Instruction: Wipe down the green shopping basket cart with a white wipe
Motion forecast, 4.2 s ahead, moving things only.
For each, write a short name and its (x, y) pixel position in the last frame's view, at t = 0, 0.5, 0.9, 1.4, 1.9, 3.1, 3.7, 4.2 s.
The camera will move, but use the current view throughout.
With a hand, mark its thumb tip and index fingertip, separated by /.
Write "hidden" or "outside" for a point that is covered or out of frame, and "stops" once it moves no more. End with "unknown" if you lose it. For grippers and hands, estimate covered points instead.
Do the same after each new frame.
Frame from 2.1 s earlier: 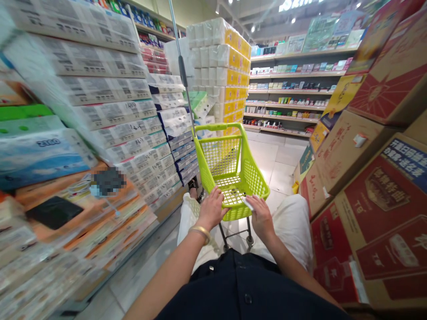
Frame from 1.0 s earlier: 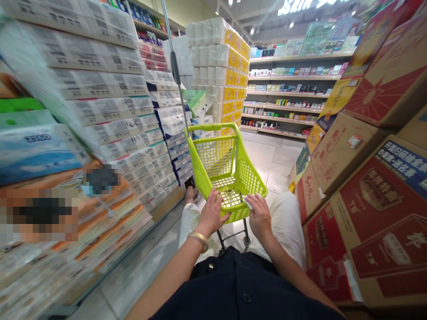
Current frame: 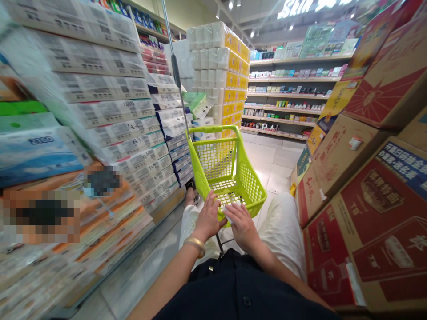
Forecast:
white wipe: (228, 213) (227, 213) (236, 210) (232, 213) (230, 214) (250, 206) (245, 208) (243, 211)
right hand: (235, 221)/(223, 211) (237, 221)/(224, 212) (243, 218)/(231, 207) (241, 219)/(229, 209) (238, 219)/(226, 211) (253, 211)/(245, 200) (249, 214)/(240, 204) (247, 216)/(237, 206)

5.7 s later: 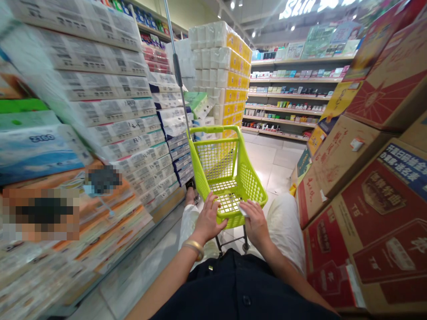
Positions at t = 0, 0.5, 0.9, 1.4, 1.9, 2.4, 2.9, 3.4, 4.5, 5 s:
green shopping basket cart: (225, 177) (225, 177) (224, 178) (223, 178) (223, 179) (227, 181) (232, 181) stops
white wipe: (243, 211) (244, 210) (250, 208) (250, 209) (250, 211) (253, 218) (245, 220) (234, 224) (244, 204) (242, 207)
left hand: (224, 219)/(222, 208) (224, 219)/(222, 208) (224, 219)/(221, 210) (215, 212)/(219, 208) (209, 213)/(206, 194) (207, 212)/(208, 194) (201, 205)/(192, 188) (233, 230)/(230, 210) (226, 231)/(222, 224) (226, 230)/(222, 225)
right hand: (247, 216)/(236, 205) (249, 216)/(238, 206) (254, 213)/(244, 204) (255, 214)/(244, 204) (255, 214)/(244, 207) (255, 221)/(246, 215) (247, 223)/(238, 218) (239, 226)/(229, 221) (246, 211)/(236, 205) (244, 213)/(234, 207)

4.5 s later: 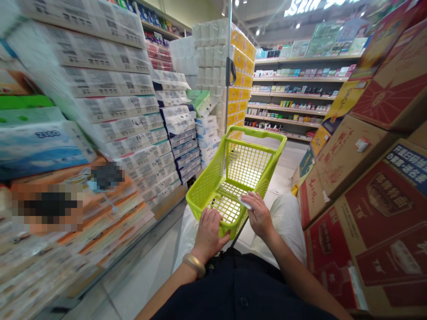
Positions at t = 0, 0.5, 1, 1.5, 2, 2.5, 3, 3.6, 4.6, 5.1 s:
white wipe: (246, 203) (244, 206) (244, 208) (242, 213) (240, 218) (236, 223) (234, 227) (236, 222) (241, 215) (240, 219)
right hand: (247, 210)/(237, 204) (245, 212)/(235, 206) (246, 212)/(236, 206) (244, 216)/(234, 212) (242, 218)/(231, 214) (240, 222)/(229, 219) (238, 225)/(228, 223) (240, 222)/(229, 220) (244, 215)/(234, 213) (241, 219)/(231, 218)

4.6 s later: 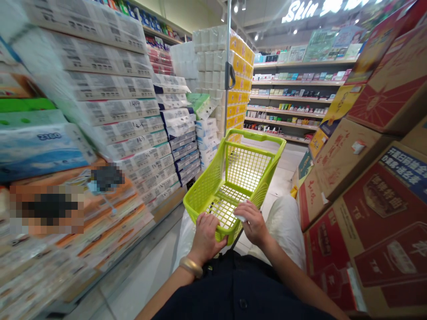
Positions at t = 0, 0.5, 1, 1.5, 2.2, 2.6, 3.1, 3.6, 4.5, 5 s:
white wipe: (241, 217) (240, 220) (242, 212) (227, 208) (235, 208) (233, 215) (240, 211) (249, 208) stops
left hand: (225, 233)/(220, 230) (226, 233)/(221, 230) (226, 231)/(221, 225) (210, 221)/(209, 213) (222, 221)/(217, 224) (227, 225)/(222, 224) (227, 225)/(224, 227) stops
right hand: (243, 217)/(233, 215) (241, 221)/(231, 220) (244, 214)/(234, 213) (229, 209)/(218, 205) (238, 211)/(227, 204) (239, 217)/(227, 210) (244, 215)/(233, 208) (251, 211)/(241, 204) stops

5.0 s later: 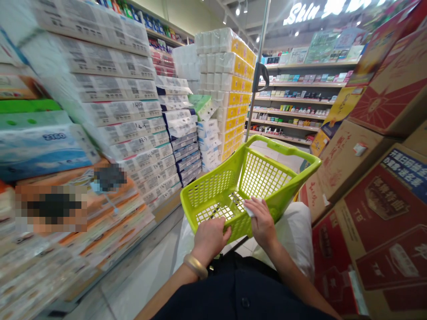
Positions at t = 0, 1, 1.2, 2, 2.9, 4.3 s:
white wipe: (250, 210) (257, 206) (239, 219) (255, 208) stops
right hand: (252, 215)/(241, 206) (257, 212)/(247, 203) (247, 221)/(234, 212) (256, 214)/(245, 205) (256, 213)/(245, 204) (254, 216)/(242, 207)

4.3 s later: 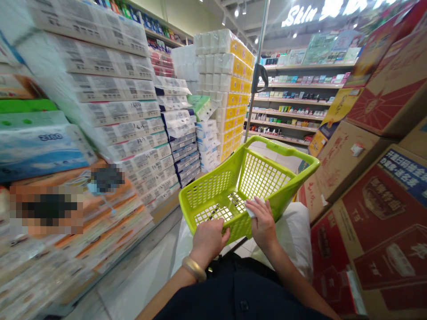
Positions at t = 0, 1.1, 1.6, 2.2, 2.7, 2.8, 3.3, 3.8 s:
white wipe: (251, 210) (238, 219) (244, 214) (262, 201) (245, 204) (251, 202) (252, 205) (249, 209)
left hand: (227, 229)/(222, 230) (226, 229)/(222, 230) (226, 229)/(222, 231) (217, 221)/(212, 223) (231, 219)/(233, 203) (234, 222)/(237, 203) (230, 227)/(234, 207) (228, 231)/(232, 211)
right hand: (253, 217)/(241, 208) (248, 221)/(234, 212) (251, 218)/(237, 210) (264, 206)/(253, 198) (251, 210)/(238, 201) (258, 207)/(245, 198) (258, 211)/(245, 202) (255, 214)/(242, 205)

